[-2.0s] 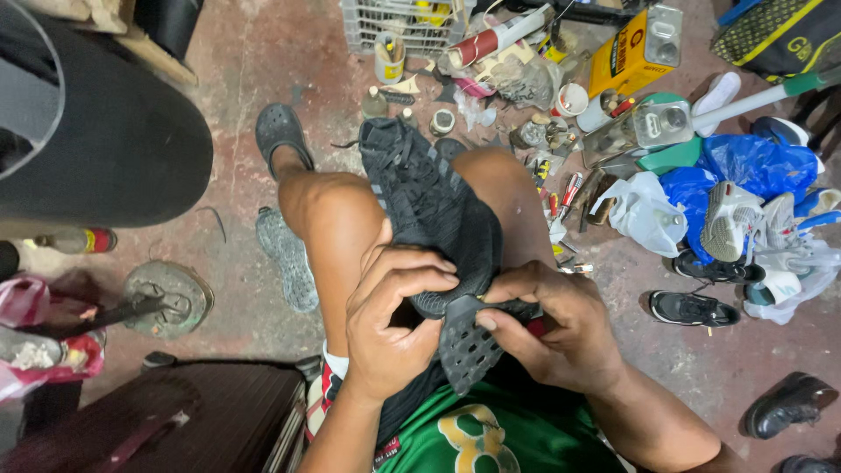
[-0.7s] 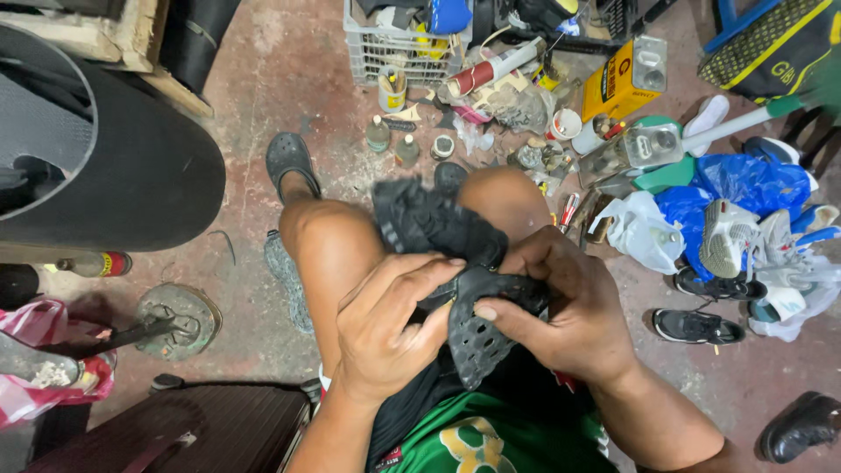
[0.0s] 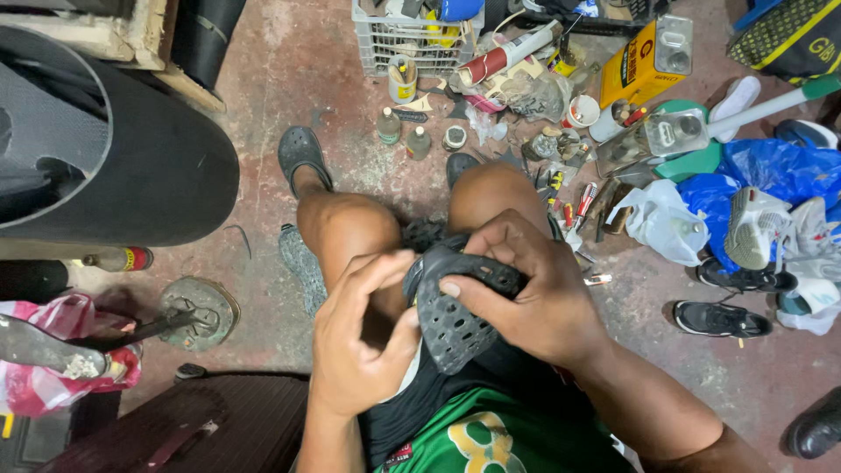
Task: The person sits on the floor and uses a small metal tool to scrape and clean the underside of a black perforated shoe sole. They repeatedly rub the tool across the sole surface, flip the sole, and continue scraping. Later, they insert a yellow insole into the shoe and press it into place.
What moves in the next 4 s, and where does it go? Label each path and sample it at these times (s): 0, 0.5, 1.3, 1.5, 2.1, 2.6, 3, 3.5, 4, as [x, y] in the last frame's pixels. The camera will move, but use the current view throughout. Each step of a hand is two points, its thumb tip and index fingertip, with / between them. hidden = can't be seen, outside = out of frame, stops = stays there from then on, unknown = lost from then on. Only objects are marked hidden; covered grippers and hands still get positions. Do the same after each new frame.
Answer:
black perforated shoe sole: [457, 315] [443, 325] [441, 324] [439, 326] [446, 315] [461, 310] [462, 317] [448, 325] [423, 325]
left hand: [421, 311]/[406, 253] [399, 303]/[384, 273] [399, 312]/[397, 277] [398, 315]/[395, 280] [398, 318]/[387, 312] [425, 311]/[412, 314] [415, 312]/[403, 321] [415, 299]/[402, 255] [382, 278]/[383, 250]
right hand: [453, 289]/[471, 258] [446, 306]/[459, 281] [450, 294]/[453, 276] [449, 294]/[452, 279] [460, 274]/[467, 261] [468, 259]/[469, 245] [461, 263]/[463, 247] [446, 279]/[450, 243] [437, 311]/[439, 273]

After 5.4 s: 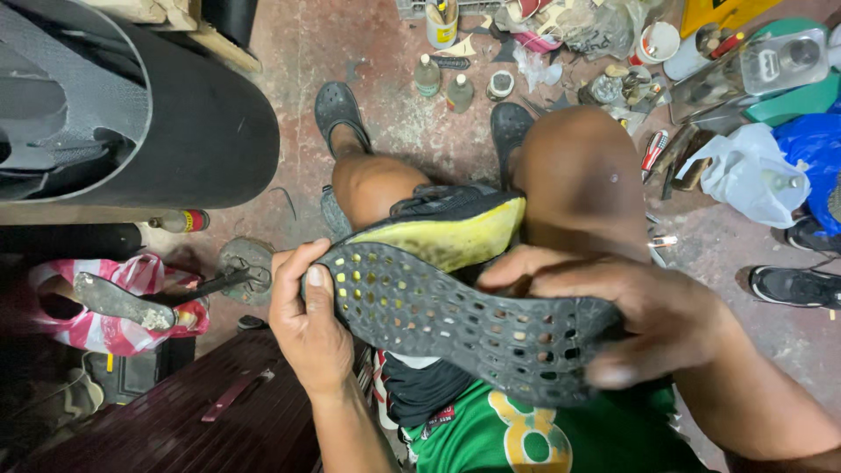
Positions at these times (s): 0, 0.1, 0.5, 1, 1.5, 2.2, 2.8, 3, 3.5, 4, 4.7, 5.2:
black shoe with yellow underside: [440, 230] [445, 225] [452, 154] [458, 156] [445, 190] [427, 165] [441, 162] [434, 193] [443, 182] [442, 176] [433, 165] [460, 157]
black perforated shoe sole: [467, 328] [483, 334] [404, 261] [412, 215] [398, 234] [414, 231] [401, 216] [400, 243] [407, 229] [407, 230] [436, 242] [432, 216]
left hand: [321, 268]/[323, 248] [318, 271]/[322, 251] [373, 292]/[351, 264] [448, 296]/[395, 245] [404, 281]/[385, 247] [424, 235]/[391, 186] [420, 260]/[367, 208] [429, 278]/[368, 231] [435, 279]/[397, 237] [441, 273]/[381, 221] [427, 261]/[400, 244] [422, 250]/[401, 225]
right hand: [586, 369]/[513, 304] [604, 338]/[504, 274] [429, 278]/[440, 211] [411, 246]/[400, 216] [502, 313]/[516, 289] [496, 301]/[512, 296] [491, 278]/[509, 260] [500, 297]/[517, 284] [503, 293]/[527, 273] [499, 294]/[525, 275] [486, 267]/[506, 254] [470, 261]/[490, 228]

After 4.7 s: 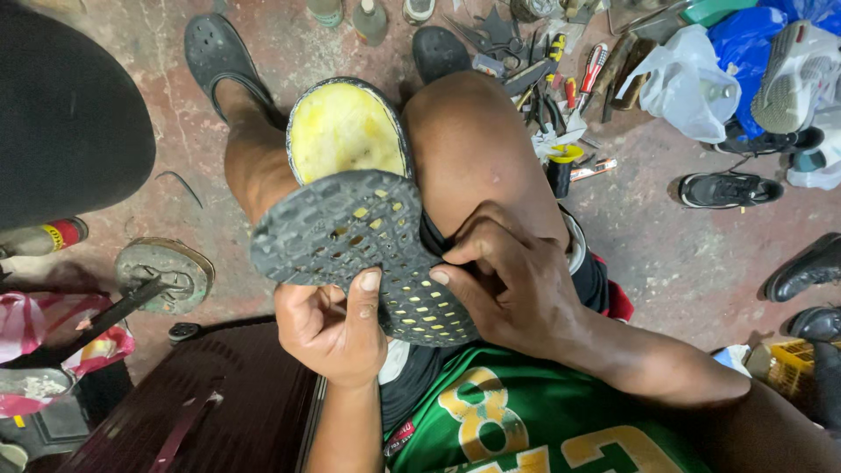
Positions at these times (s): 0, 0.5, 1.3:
black shoe with yellow underside: [352, 155] [385, 145] [382, 174]
black perforated shoe sole: [374, 252] [363, 226] [465, 174]
left hand: [369, 274]/[331, 262] [359, 265]/[327, 238] [417, 316]/[400, 295]
right hand: [438, 273]/[458, 257] [419, 274]/[437, 235] [463, 199]/[457, 144]

